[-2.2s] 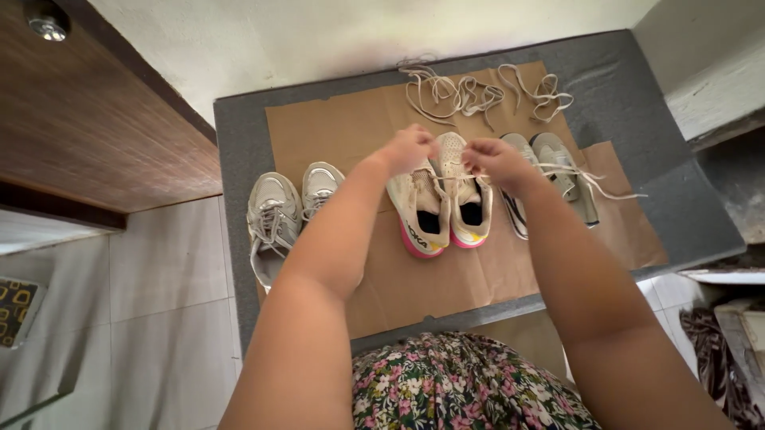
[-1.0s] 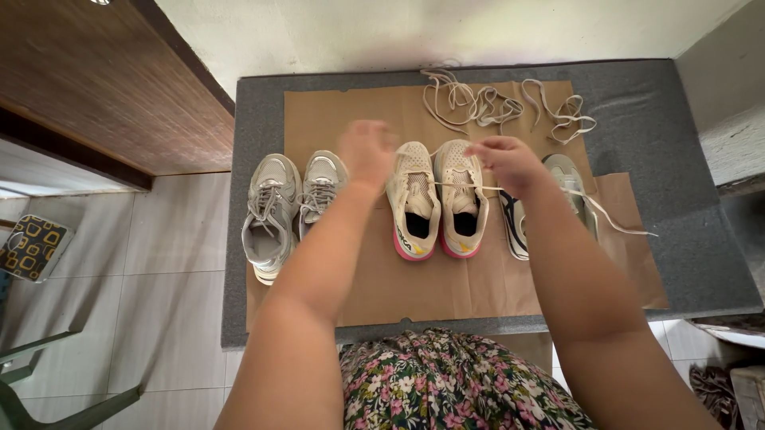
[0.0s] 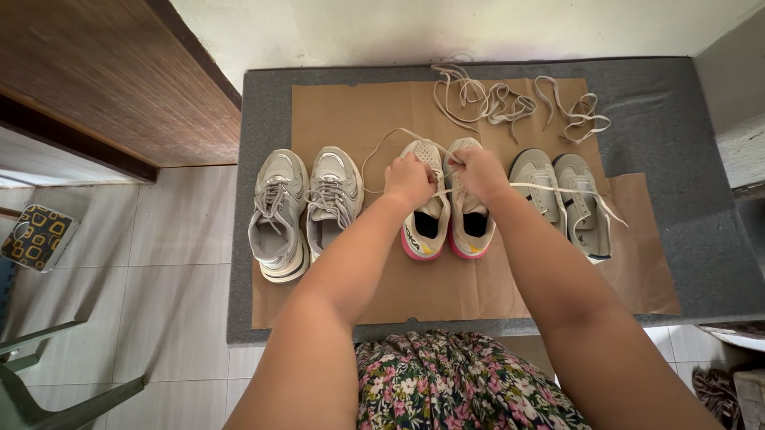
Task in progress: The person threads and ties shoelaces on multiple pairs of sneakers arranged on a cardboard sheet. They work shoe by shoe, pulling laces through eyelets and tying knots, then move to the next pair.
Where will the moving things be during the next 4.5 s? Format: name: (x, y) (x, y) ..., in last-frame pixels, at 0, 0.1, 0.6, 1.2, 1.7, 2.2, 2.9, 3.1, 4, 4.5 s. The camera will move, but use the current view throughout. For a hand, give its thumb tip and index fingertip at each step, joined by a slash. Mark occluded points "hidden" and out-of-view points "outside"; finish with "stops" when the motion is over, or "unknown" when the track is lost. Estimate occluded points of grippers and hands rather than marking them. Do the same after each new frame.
cream shoelace: (440, 189) (440, 188) (436, 187) (435, 186) (429, 174) (422, 173) (439, 176) (449, 179) (415, 166) (424, 169)
left hand: (430, 186)/(430, 184) (431, 187)/(432, 183) (433, 185)/(433, 179) (429, 181)/(427, 175) (426, 192)/(419, 168) (408, 166)/(408, 163) (428, 179)/(428, 175) (430, 183)/(427, 172) (329, 113)/(322, 107) (420, 149)/(404, 135)
right hand: (454, 166)/(451, 160) (452, 166)/(451, 161) (446, 171)/(442, 167) (433, 177)/(437, 172) (438, 178)/(437, 174) (434, 179)/(433, 180) (502, 187)/(490, 182) (529, 199)/(523, 200) (440, 187)/(446, 185) (439, 167)/(439, 155)

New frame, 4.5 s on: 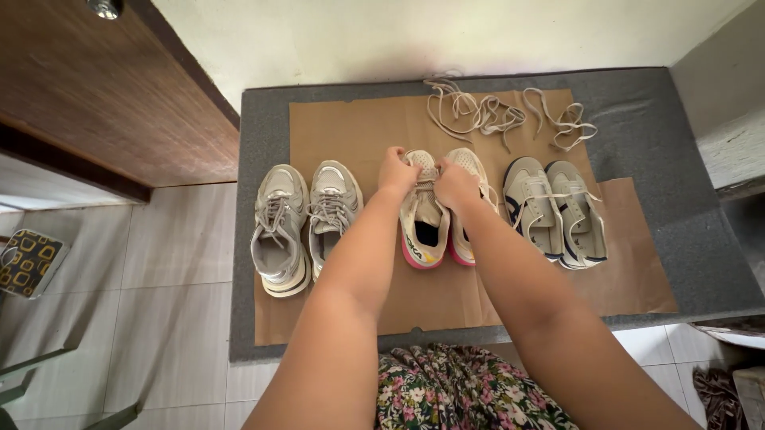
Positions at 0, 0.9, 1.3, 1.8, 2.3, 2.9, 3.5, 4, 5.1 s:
cream shoelace: (424, 179) (435, 192) (434, 193) (423, 186) (426, 185) (421, 190) (424, 185) stops
left hand: (420, 160)/(404, 147) (426, 194)/(429, 184) (422, 191)/(424, 183) (405, 196)/(398, 198) (410, 176)/(409, 185) (411, 194)/(398, 189) (413, 193)/(402, 199) (425, 194)/(425, 189) (432, 213)/(431, 207)
right hand: (439, 177)/(439, 166) (429, 195)/(443, 167) (426, 196)/(441, 169) (445, 165)/(441, 167) (433, 194)/(447, 170) (436, 191)/(447, 176) (443, 186)/(446, 185) (432, 199)/(436, 196) (439, 188)/(445, 187)

